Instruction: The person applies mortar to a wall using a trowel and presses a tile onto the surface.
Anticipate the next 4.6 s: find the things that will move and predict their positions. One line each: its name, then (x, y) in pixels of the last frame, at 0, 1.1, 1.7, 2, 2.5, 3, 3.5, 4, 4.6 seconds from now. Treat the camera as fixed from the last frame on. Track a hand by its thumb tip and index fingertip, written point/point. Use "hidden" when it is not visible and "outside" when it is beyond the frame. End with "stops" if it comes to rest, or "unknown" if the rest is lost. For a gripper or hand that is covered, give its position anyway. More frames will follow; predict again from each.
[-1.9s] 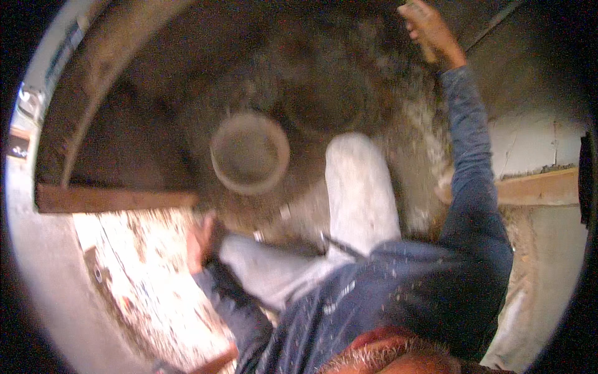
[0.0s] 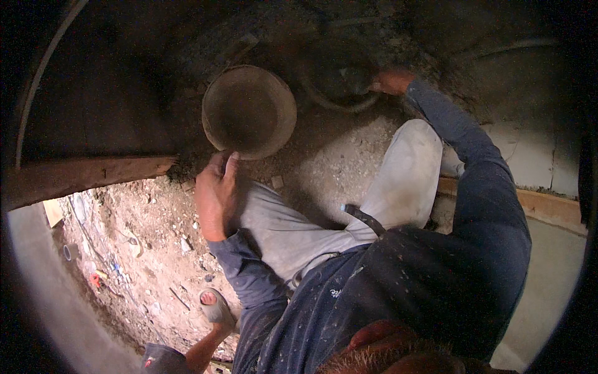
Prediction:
trowel with wooden handle: (366, 86) (371, 57) (369, 85) (369, 82) (462, 14) outside (458, 3) (346, 68) (375, 82)
right hand: (367, 83)/(374, 79) (364, 62)/(370, 55) (370, 79)/(375, 95) (376, 78)/(368, 94) (469, 26)/(446, 7) unknown

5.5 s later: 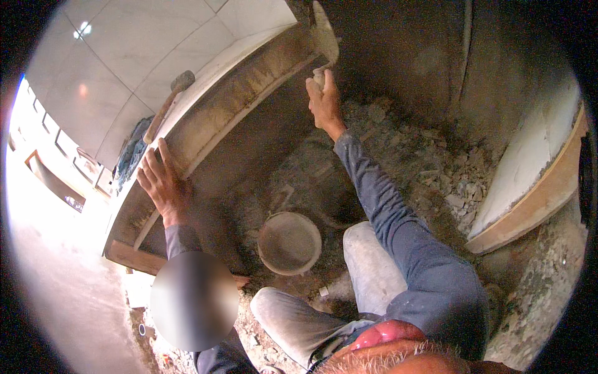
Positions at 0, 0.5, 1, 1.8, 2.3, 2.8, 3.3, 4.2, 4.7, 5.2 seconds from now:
trowel with wooden handle: (322, 58) (304, 46) (299, 46) (305, 45) (300, 42) (316, 47) (282, 20) (359, 66) (372, 61) (357, 30)
right hand: (308, 76)/(317, 69) (289, 36)/(286, 43) (282, 41)/(281, 45) (311, 34)/(293, 39) (290, 36)/(296, 37) (310, 35)/(303, 43) (281, 11)/(269, 15) (354, 81)/(359, 69) (376, 76)/(384, 74) (355, 24)/(365, 34)

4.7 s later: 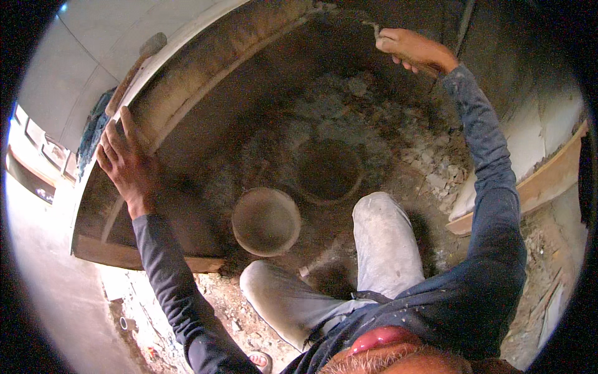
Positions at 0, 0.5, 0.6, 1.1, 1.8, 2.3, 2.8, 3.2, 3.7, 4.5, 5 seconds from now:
trowel with wooden handle: (376, 30) outside outside (363, 27) (400, 53) (387, 93) (375, 125) (339, 152) (325, 179) (355, 177) (351, 162)
left hand: (139, 144)/(125, 106) (133, 151)/(124, 106) (134, 150)/(126, 105) (134, 145)/(126, 105) (137, 148)/(124, 107) (143, 145)/(125, 105) (162, 131)/(140, 89) (196, 96)/(176, 38) (214, 107)/(186, 55) (234, 44)/(221, 14) (216, 68)/(209, 34)
right hand: (380, 45)/(387, 45) outside/(368, 3) outside/(371, 3) (362, 16)/(359, 31) (399, 70)/(405, 58) (410, 18)/(410, 6) (386, 133)/(389, 129) (333, 161)/(333, 156) (310, 190)/(311, 188) (356, 178)/(357, 186) (357, 161)/(348, 171)

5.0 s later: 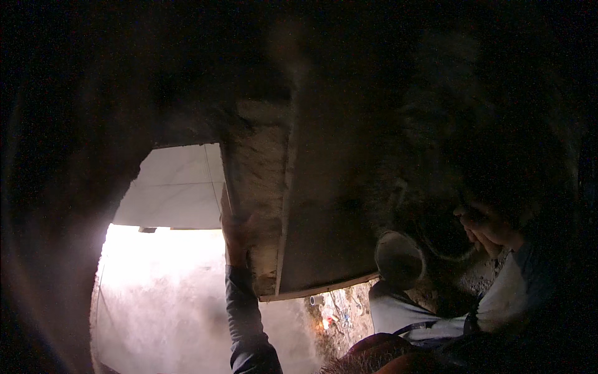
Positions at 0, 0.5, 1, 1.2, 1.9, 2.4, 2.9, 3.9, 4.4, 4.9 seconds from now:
trowel with wooden handle: (461, 209) (452, 127) (423, 106) (413, 99) (455, 180) (469, 224) (437, 91) (471, 208) (474, 214) (476, 217)
left hand: (260, 207)/(231, 184) (276, 219)/(243, 192) (274, 214)/(240, 188) (272, 222)/(238, 196) (269, 218)/(237, 191) (270, 219)/(239, 189) (269, 217)/(240, 189) (263, 210)/(229, 190) unknown
right hand: (464, 215)/(460, 217) (458, 134)/(445, 122) (374, 69)/(376, 57) (424, 105)/(424, 92) (477, 209)/(477, 198) (469, 219)/(469, 211) (420, 102)/(430, 79) (476, 215)/(477, 202) (441, 219)/(449, 206) (479, 245)/(489, 239)

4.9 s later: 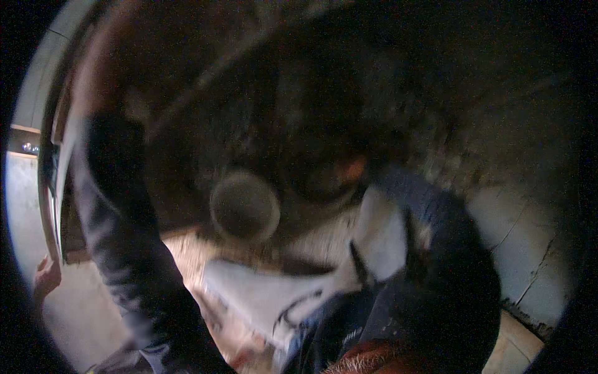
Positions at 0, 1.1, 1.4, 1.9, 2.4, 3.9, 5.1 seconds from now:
trowel with wooden handle: (338, 173) (471, 122) (483, 123) (389, 30) outside (435, 59) outside
left hand: (247, 4)/outside (179, 80)/(172, 34) (234, 261)/(226, 245) (268, 290)/(257, 279) (266, 290)/(256, 279) (269, 289)/(260, 278) (270, 282)/(261, 272)
right hand: (342, 195)/(348, 193) (441, 131)/(440, 92) (442, 76)/(458, 68) (367, 33)/(338, 23) unknown

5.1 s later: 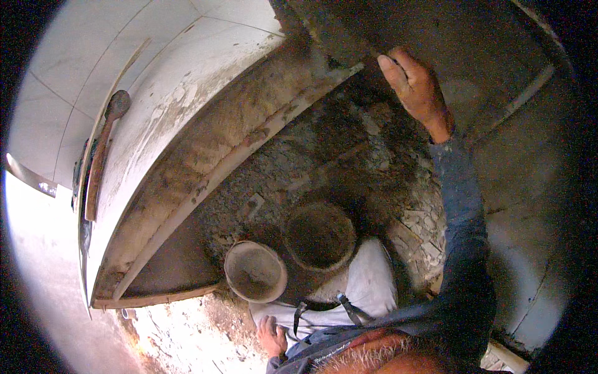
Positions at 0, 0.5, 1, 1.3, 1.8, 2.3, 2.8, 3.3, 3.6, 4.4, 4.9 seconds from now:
trowel with wooden handle: (369, 49) (354, 40) (358, 59) (364, 56) (371, 53) (371, 125) (304, 159) (354, 207) (343, 228) (339, 256) (339, 256)
left hand: (281, 328)/(272, 319) (280, 327)/(273, 318) (281, 326)/(273, 317) (281, 326)/(272, 318) (281, 327)/(271, 317) (280, 328)/(271, 318) (278, 330)/(270, 321) (278, 333)/(269, 324) (276, 332)/(270, 325) (214, 328)/(209, 322) (90, 306)/(83, 297)
right hand: (381, 60)/(389, 63) (366, 50)/(371, 50) (363, 70)/(369, 67) (373, 67)/(375, 63) (381, 67)/(383, 60) (378, 138)/(371, 142) (288, 168)/(293, 172) (338, 227)/(344, 213) (349, 242)/(352, 227) (358, 241)/(361, 238) (418, 244)/(418, 243)

